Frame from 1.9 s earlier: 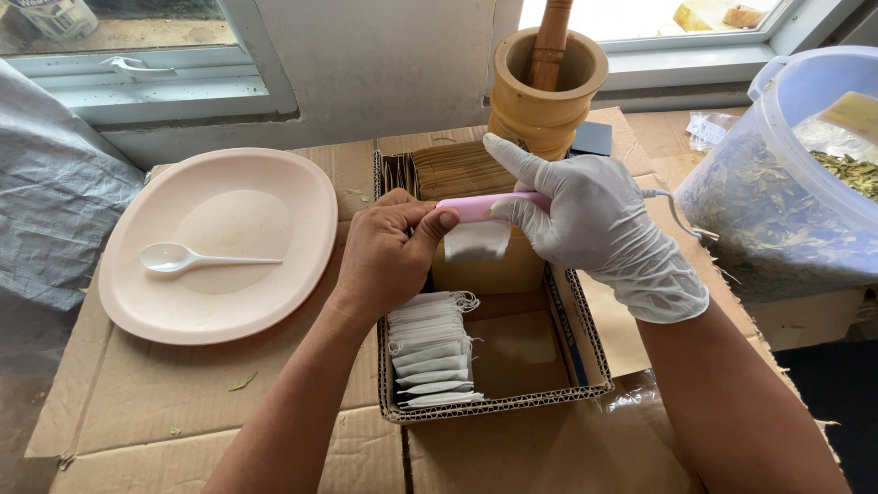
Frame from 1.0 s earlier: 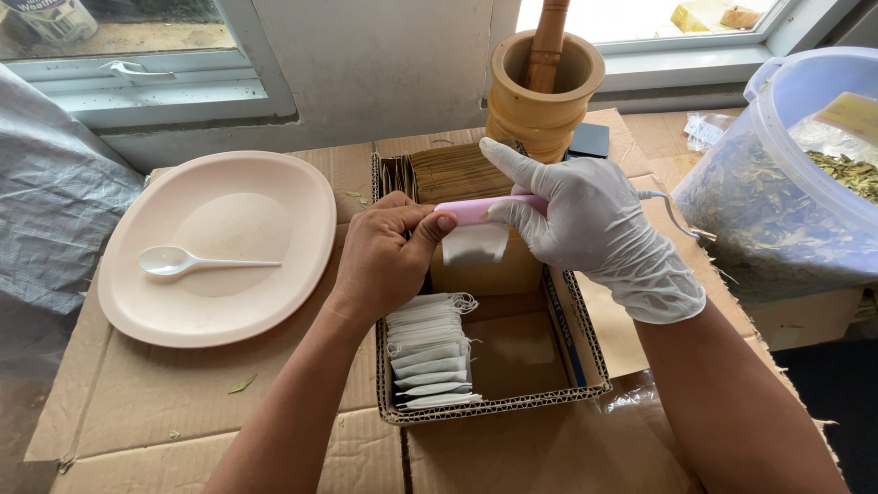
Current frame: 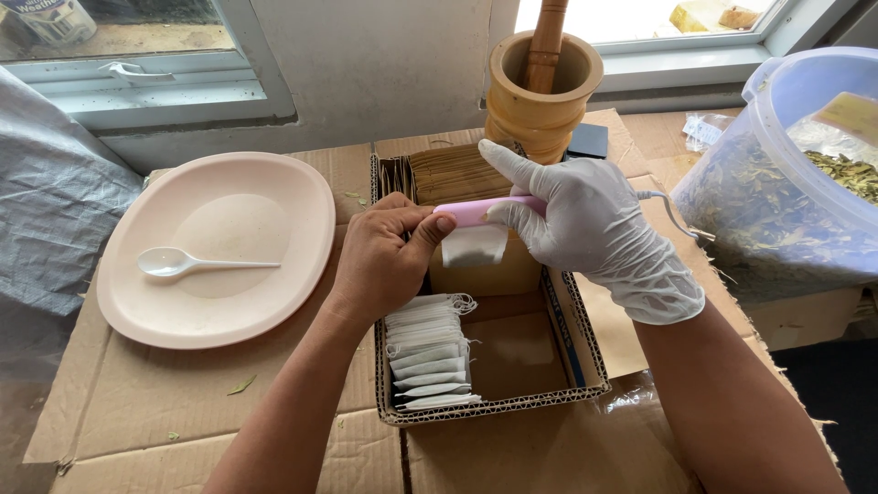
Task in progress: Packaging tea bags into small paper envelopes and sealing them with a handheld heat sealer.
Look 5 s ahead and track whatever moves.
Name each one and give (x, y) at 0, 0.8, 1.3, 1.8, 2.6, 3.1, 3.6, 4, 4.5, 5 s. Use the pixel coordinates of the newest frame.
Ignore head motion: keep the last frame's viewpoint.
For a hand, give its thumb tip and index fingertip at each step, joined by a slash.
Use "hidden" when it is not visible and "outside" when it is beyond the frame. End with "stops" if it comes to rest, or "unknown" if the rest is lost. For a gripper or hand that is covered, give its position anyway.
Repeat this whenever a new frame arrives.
pink handheld heat sealer: (505, 209) (505, 209) (509, 215) (510, 209) (662, 192) (630, 209) (626, 218) (631, 219) (628, 222) (642, 225)
white tea bag: (475, 247) (474, 249) (482, 253) (499, 279) stops
small brown paper envelope: (616, 333) (616, 333) (616, 333) (616, 333) (616, 333) (616, 333) (616, 333) (616, 333) (597, 317) (626, 291)
left hand: (451, 215)/(454, 233) (451, 214)/(446, 243) (459, 222)/(452, 205) (467, 233)/(449, 198) (605, 206)/(591, 151) (588, 229)/(567, 208) (592, 242)/(574, 230) (604, 279)/(577, 240) (581, 258)/(569, 245) (598, 224)/(590, 235)
right hand: (495, 210)/(489, 144) (496, 211)/(489, 146) (506, 213)/(491, 154) (505, 218)/(494, 149) (623, 220)/(661, 122) (601, 229)/(631, 150) (623, 216)/(631, 162) (629, 222)/(629, 175) (639, 265)/(624, 227) (632, 259)/(623, 184)

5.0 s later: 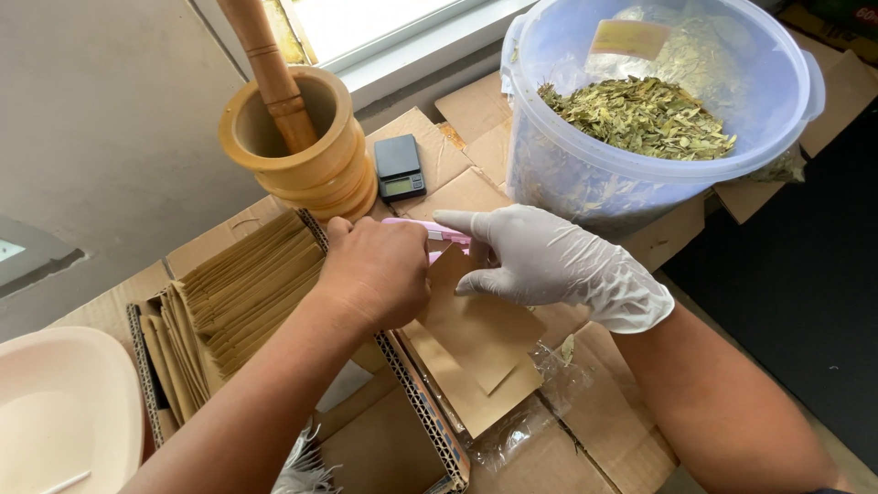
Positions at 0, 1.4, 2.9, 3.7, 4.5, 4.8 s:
small brown paper envelope: (477, 318) (278, 360) (202, 387) (210, 395) (218, 382) (231, 377)
left hand: (416, 267)/(419, 276) (351, 432)/(209, 313) (292, 410)/(144, 337) (282, 396)/(188, 345) (284, 398)/(194, 344) (293, 403)/(192, 362)
right hand: (460, 294)/(423, 213) (290, 351)/(161, 240) (205, 376)/(152, 291) (186, 387)/(141, 295) (209, 368)/(188, 279) (211, 379)/(194, 289)

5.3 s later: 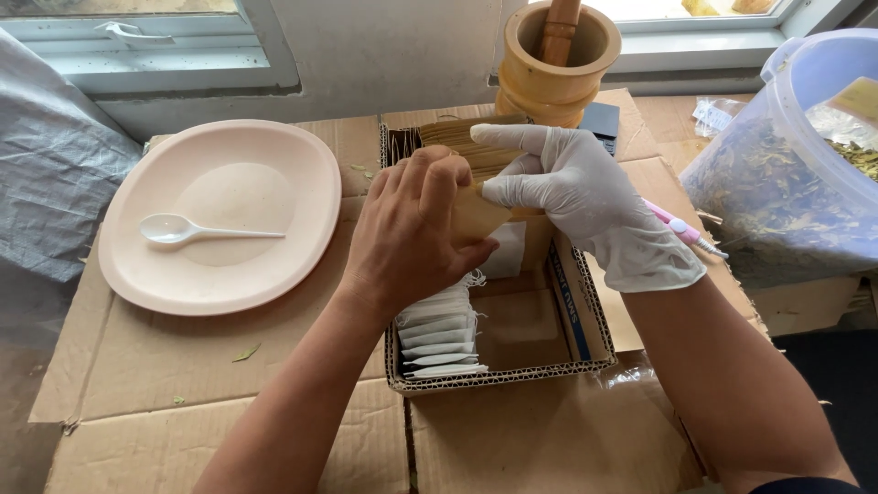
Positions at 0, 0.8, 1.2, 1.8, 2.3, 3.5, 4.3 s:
small brown paper envelope: (473, 213) (475, 212) (474, 213) (474, 213) (480, 213) (477, 183) (473, 180)
left hand: (487, 245)/(459, 182) (494, 250)/(461, 177) (495, 247)/(464, 177) (499, 248)/(466, 173) (498, 248)/(473, 172) (491, 247)/(444, 129) (481, 237)/(446, 133)
right hand: (486, 188)/(474, 138) (494, 179)/(472, 130) (484, 184)/(458, 141) (486, 175)/(457, 144) (493, 176)/(489, 97) (497, 183)/(513, 68) (492, 183)/(508, 66)

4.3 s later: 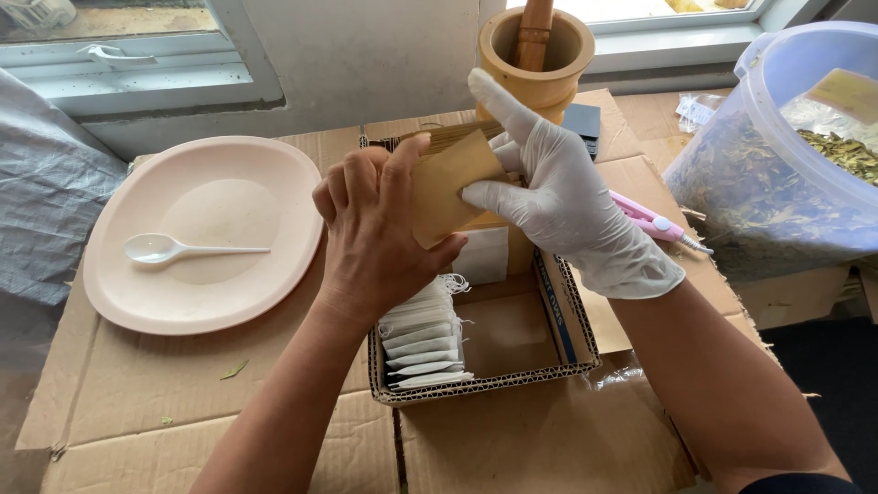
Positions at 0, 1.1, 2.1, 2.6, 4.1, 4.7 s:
right hand: (467, 191)/(476, 74) (467, 197)/(475, 70) (471, 202)/(473, 92) (479, 210)/(478, 97) (496, 201)/(490, 83) (481, 220)/(470, 88)

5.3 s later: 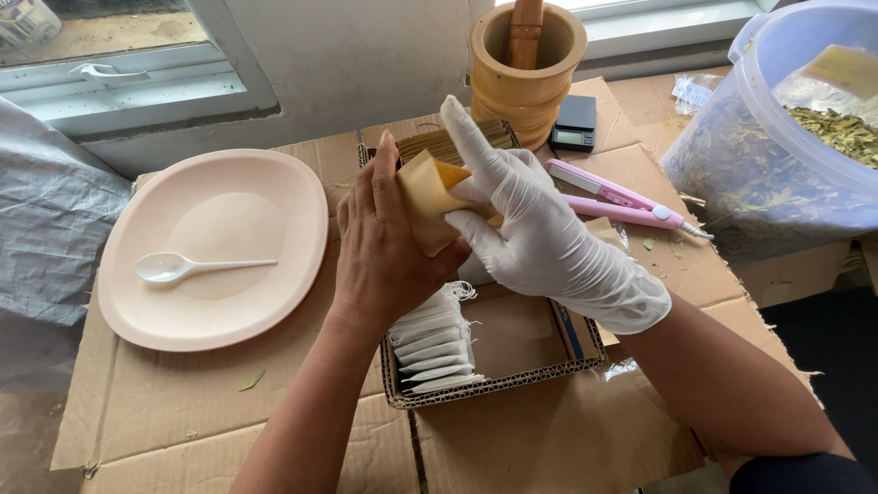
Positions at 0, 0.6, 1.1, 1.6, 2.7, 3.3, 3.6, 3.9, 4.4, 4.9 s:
small brown paper envelope: (434, 200) (432, 201) (431, 201) (436, 198) (433, 186) (433, 191) (433, 183) (434, 188) (445, 182) (445, 182)
left hand: (470, 241)/(385, 141) (459, 244)/(395, 147) (457, 230)/(407, 151) (467, 238)/(411, 143) (472, 229)/(392, 142) (465, 223)/(410, 157) (476, 237)/(393, 142) (465, 225)/(409, 157) (466, 233)/(396, 152) (478, 227)/(395, 154)
right hand: (452, 216)/(457, 113) (453, 217)/(451, 118) (459, 221)/(441, 131) (434, 234)/(440, 133) (463, 208)/(479, 88) (454, 219)/(459, 109) (453, 210)/(468, 99) (457, 214)/(459, 106) (459, 203)/(481, 83) (459, 200)/(480, 80)

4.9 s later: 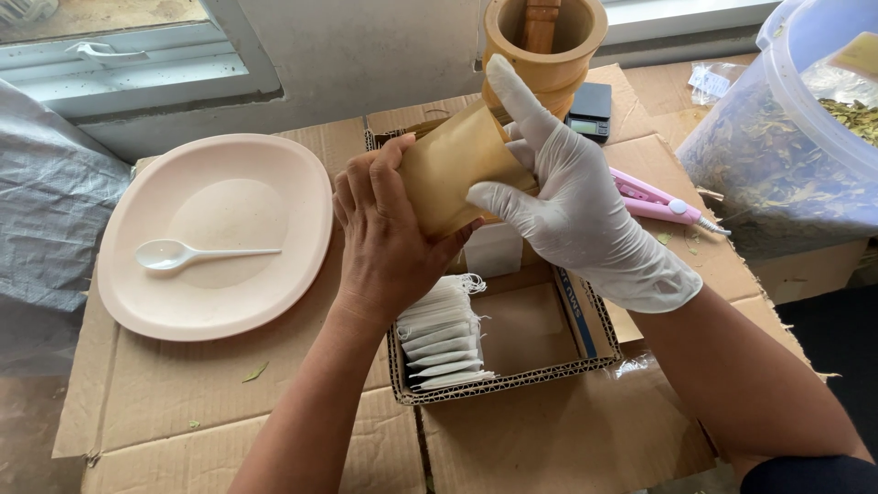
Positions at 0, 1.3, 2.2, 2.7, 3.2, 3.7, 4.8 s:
small brown paper envelope: (457, 173) (446, 178) (442, 172) (441, 172) (440, 173) (437, 177) (446, 188)
left hand: (490, 221)/(404, 143) (473, 211)/(427, 159) (460, 201)/(418, 130) (490, 224)/(388, 126) (492, 227)/(392, 124) (487, 224)/(388, 132) (496, 244)/(403, 148)
right hand: (472, 192)/(498, 63) (464, 184)/(517, 50) (461, 196)/(499, 70) (492, 179)/(517, 57) (485, 185)/(505, 63) (487, 235)/(471, 164) (493, 211)/(501, 203)

